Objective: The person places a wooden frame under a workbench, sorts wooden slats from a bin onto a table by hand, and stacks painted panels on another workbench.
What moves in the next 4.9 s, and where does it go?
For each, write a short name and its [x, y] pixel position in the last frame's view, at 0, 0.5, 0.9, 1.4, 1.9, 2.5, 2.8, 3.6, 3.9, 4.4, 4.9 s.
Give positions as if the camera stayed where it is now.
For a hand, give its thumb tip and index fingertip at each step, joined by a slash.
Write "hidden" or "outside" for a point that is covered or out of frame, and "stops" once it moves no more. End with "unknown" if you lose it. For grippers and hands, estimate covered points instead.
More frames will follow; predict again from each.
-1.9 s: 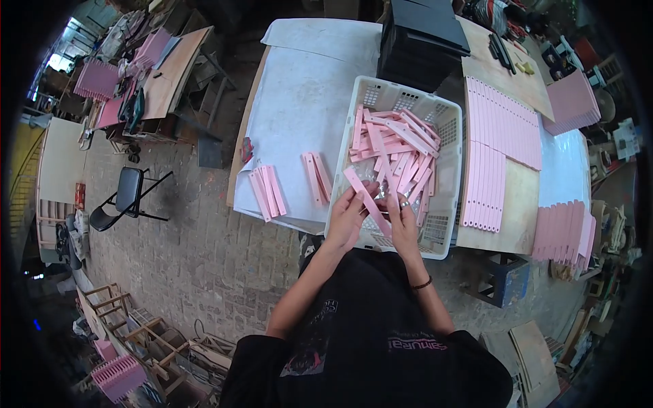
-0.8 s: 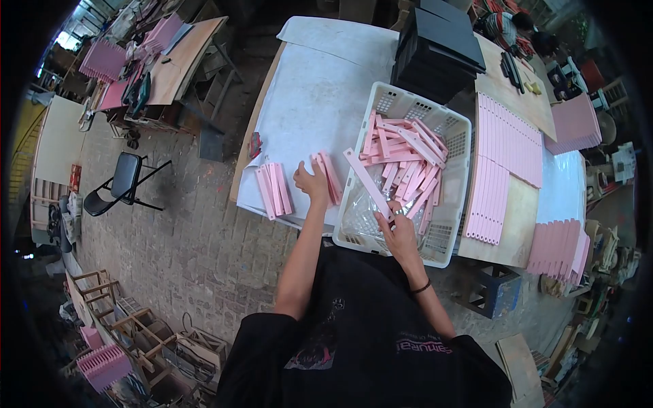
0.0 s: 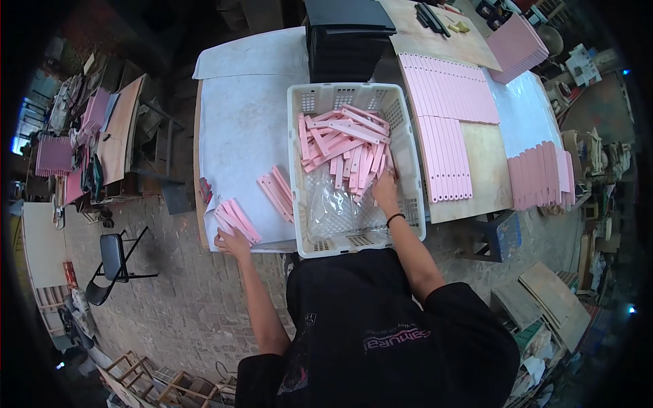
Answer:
pink wooden slat: [387, 163] [323, 190] [236, 227] hidden hidden hidden hidden hidden hidden hidden hidden
pink wooden slat: hidden hidden [379, 157] [375, 165] [297, 204] [226, 226] hidden hidden hidden hidden hidden
pink wooden slat: hidden hidden hidden hidden hidden [357, 133] [356, 152] [283, 203] [255, 214] [234, 221] hidden
left hand: [235, 229]/[216, 228] [316, 200]/[316, 193] [227, 221]/[230, 217] [231, 230]/[216, 229] [286, 201]/[291, 197] [229, 231]/[218, 227] [227, 233]/[214, 231] [289, 215]/[293, 202] [251, 217]/[254, 210] [242, 216]/[222, 211] [245, 214]/[228, 206]
right hand: [375, 179]/[385, 171] [334, 203]/[328, 194] [366, 169]/[372, 168] [375, 179]/[372, 184] [328, 225]/[320, 227] [367, 152]/[372, 144] [368, 169]/[373, 162] [300, 214]/[306, 210] [308, 206]/[309, 194] [351, 184]/[353, 173] [365, 154]/[367, 143]

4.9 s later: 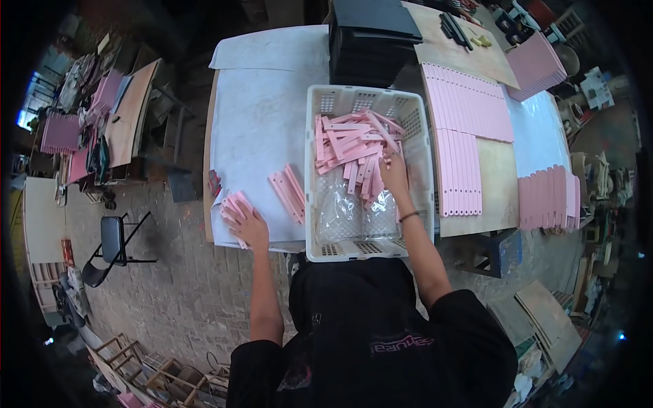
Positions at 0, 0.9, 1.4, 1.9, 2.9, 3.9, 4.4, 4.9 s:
pink wooden slat: hidden [324, 180] [314, 197] [275, 210] [281, 194] stops
pink wooden slat: hidden [331, 176] [330, 196] [341, 199] [310, 213] [353, 188] [239, 217] [241, 216]
left hand: [254, 211]/[237, 201] [327, 188]/[321, 172] [302, 196]/[302, 186] [255, 201]/[257, 194] [233, 215]/[221, 218] [294, 210]/[283, 197] [241, 213]/[230, 210] [247, 213]/[225, 209]
right hand: [380, 161]/[384, 150] [336, 199]/[336, 173] [333, 214]/[333, 189] [347, 201]/[343, 190] [308, 218]/[303, 205] [362, 195]/[354, 188] [371, 173]/[378, 169] [381, 179]/[385, 173]

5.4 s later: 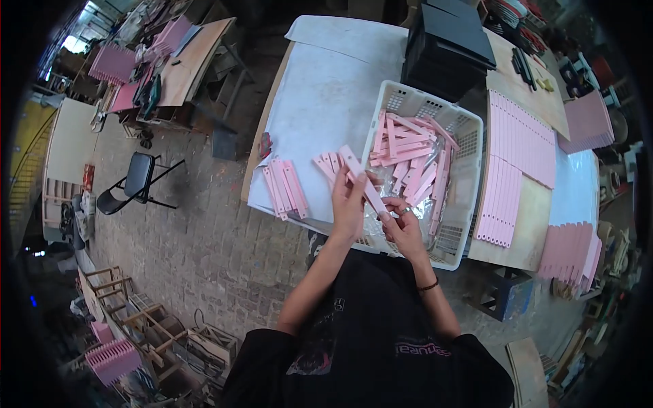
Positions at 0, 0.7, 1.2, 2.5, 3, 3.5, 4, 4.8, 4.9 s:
pink wooden slat: [356, 173] [335, 173] hidden hidden hidden hidden hidden hidden hidden
pink wooden slat: [367, 187] [396, 189] [353, 194] [300, 188] [301, 186] [301, 186] hidden hidden hidden
pink wooden slat: hidden hidden hidden [426, 183] [430, 187] [378, 210] [281, 208] [287, 185] [287, 185]
pink wooden slat: hidden hidden hidden hidden [437, 184] [389, 191] [336, 171] stops
left hand: [362, 176]/[362, 167] [325, 166]/[318, 160] [348, 181]/[354, 183] [315, 208]/[303, 197] [338, 197]/[334, 181] [370, 190]/[384, 184] [278, 200]/[278, 194] [311, 184]/[305, 173] [320, 179]/[318, 168]
right hand: [384, 215]/[382, 203] [408, 201]/[392, 197] [366, 204]/[352, 208] [425, 178]/[440, 175] [427, 183]/[451, 169] [387, 198]/[387, 184] [329, 168]/[331, 172] [327, 173]/[340, 159] [329, 177]/[341, 159]

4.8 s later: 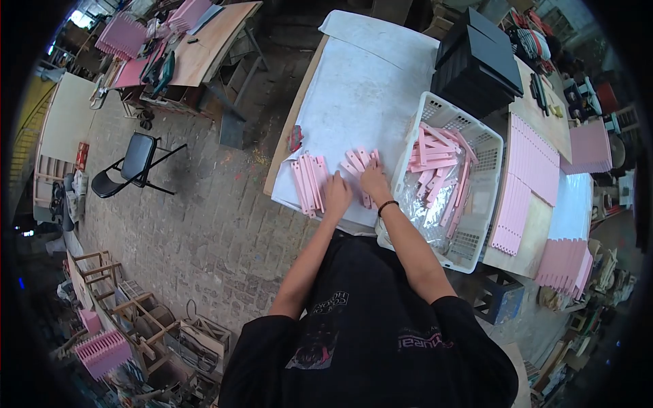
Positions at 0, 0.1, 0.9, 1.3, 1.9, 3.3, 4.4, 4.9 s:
pink wooden slat: hidden hidden hidden hidden hidden [448, 193] [388, 207] [362, 171]
left hand: [343, 184]/[337, 172] [352, 180]/[350, 168] [398, 267]/[406, 204] [406, 283]/[394, 229] [364, 362]/[356, 332] [363, 255]/[365, 247] [394, 194]/[392, 197] [369, 168]/[351, 167]
right hand: [360, 174]/[373, 161] [360, 178]/[373, 162] [360, 182]/[370, 159] [356, 178]/[369, 153] [341, 196]/[353, 173] [449, 208]/[443, 208] [423, 243]/[414, 241] [458, 226]/[454, 219]

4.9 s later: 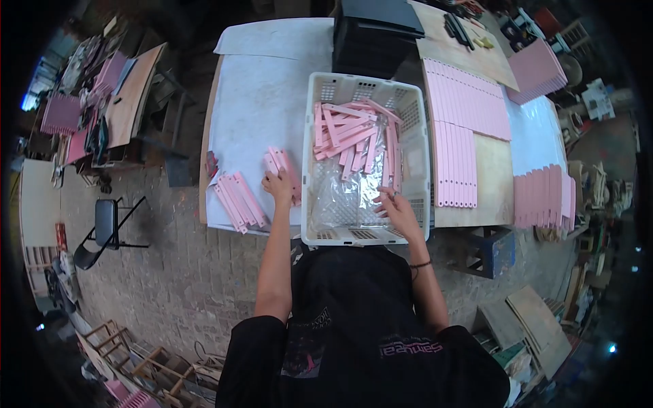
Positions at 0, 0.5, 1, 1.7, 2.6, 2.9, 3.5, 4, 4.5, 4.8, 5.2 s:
pink wooden slat: [371, 151] [374, 146] [357, 179] [276, 180] hidden hidden hidden hidden hidden hidden hidden
pink wooden slat: hidden hidden hidden [387, 153] [384, 147] [370, 162] [274, 183] [277, 175] hidden hidden hidden
left hand: [284, 168]/[269, 173] [269, 180]/[255, 186] [346, 183]/[349, 176] [273, 183]/[267, 174] [288, 185]/[271, 172] [283, 186]/[268, 181] [267, 178]/[271, 173] [282, 175]/[267, 175] [228, 197]/[226, 204] [231, 200]/[228, 202] [232, 204]/[224, 205]
right hand: [384, 197]/[379, 191] [365, 159]/[377, 160] [372, 200]/[356, 195] [375, 152]/[377, 148] [382, 152]/[394, 139] [368, 155]/[379, 138] [299, 177]/[294, 165] [322, 178]/[321, 167] [234, 200]/[249, 186] stops

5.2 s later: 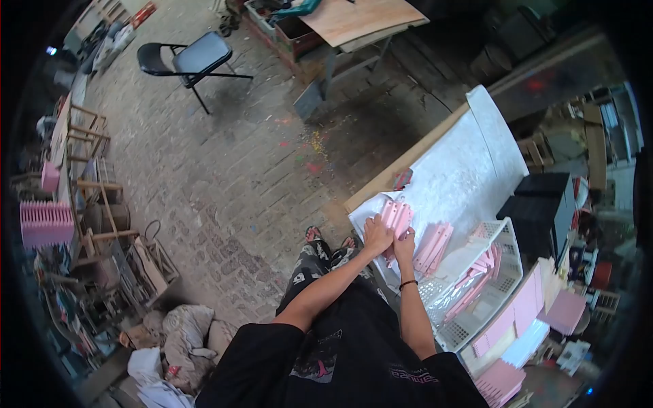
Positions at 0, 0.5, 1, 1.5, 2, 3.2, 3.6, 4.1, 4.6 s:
bundle of pink wooden slats: [395, 224] [400, 227] [305, 199] [160, 122] [177, 25] outside outside stops
left hand: [390, 230]/[379, 218] [410, 229]/[393, 223] [315, 205]/[313, 190] [162, 125]/[179, 116] [174, 27]/[192, 24] outside outside outside outside
right hand: [392, 230]/[409, 227] [395, 235]/[398, 229] [304, 230]/[323, 190] [157, 130]/[158, 108] [181, 16]/[180, 14] outside outside outside outside

